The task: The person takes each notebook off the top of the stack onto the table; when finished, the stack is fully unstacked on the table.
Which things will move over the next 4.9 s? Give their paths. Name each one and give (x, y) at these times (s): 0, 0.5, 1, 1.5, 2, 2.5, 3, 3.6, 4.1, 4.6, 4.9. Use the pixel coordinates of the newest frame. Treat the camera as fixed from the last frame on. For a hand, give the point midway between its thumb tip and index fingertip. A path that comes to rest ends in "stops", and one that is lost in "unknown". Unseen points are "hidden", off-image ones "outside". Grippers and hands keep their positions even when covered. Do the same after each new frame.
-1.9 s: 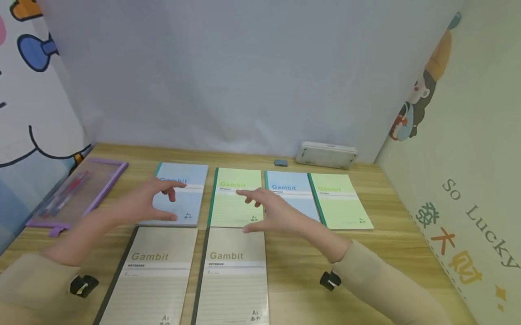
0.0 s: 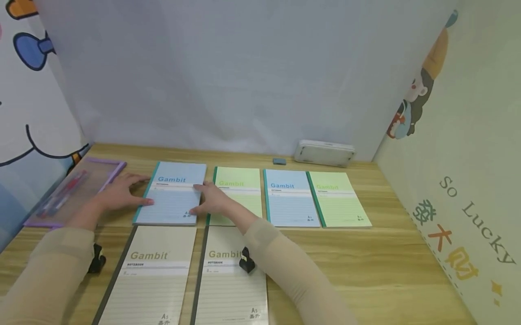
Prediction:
light blue Gambit notebook: (171, 192) (171, 192) (171, 188) (176, 172) (203, 155) (232, 157) (270, 178) (305, 229) (307, 260) (306, 275) (307, 277)
left hand: (156, 187) (156, 187) (156, 177) (158, 159) (179, 146) (206, 148) (239, 166) (273, 210) (276, 237) (275, 250) (275, 252)
right hand: (194, 195) (195, 195) (197, 188) (204, 174) (228, 157) (258, 156) (293, 172) (324, 213) (320, 239) (315, 253) (315, 255)

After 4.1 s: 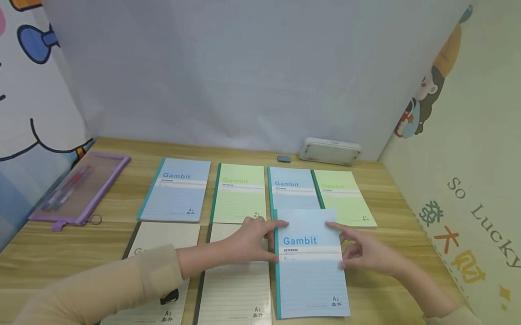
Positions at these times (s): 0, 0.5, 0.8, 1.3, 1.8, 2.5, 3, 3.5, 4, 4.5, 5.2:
light blue Gambit notebook: (312, 260) (310, 275) stops
light blue Gambit notebook: (176, 190) (176, 190) (176, 190) (176, 190) (176, 190) (176, 190) (176, 190) (176, 190) (176, 190) (176, 184) (198, 164)
left hand: (281, 236) (279, 249) (279, 251) (279, 243) (252, 212) (182, 172) (163, 176) (160, 183) (160, 183) (158, 173) (171, 153)
right hand: (325, 239) (319, 253) (319, 255) (317, 244) (292, 204) (234, 180) (205, 181) (198, 189) (199, 189) (198, 177) (222, 157)

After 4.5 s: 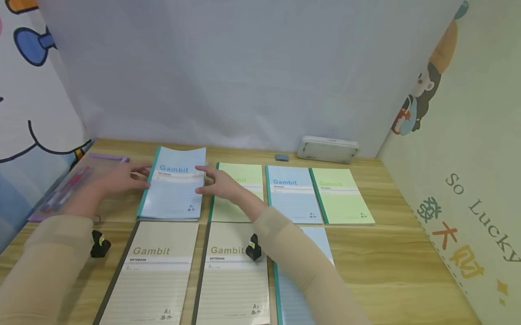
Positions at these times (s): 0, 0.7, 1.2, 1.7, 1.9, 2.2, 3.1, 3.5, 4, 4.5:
light blue Gambit notebook: (173, 183) (194, 164) (225, 153) (266, 165) (279, 172) (307, 183) (357, 238) (370, 255) (374, 269) (371, 271)
left hand: (157, 173) (169, 153) (194, 146) (233, 158) (246, 165) (270, 175) (306, 209) (315, 220) (318, 233) (317, 235)
right hand: (196, 177) (219, 157) (248, 148) (287, 154) (300, 158) (328, 167) (372, 218) (382, 234) (383, 248) (377, 252)

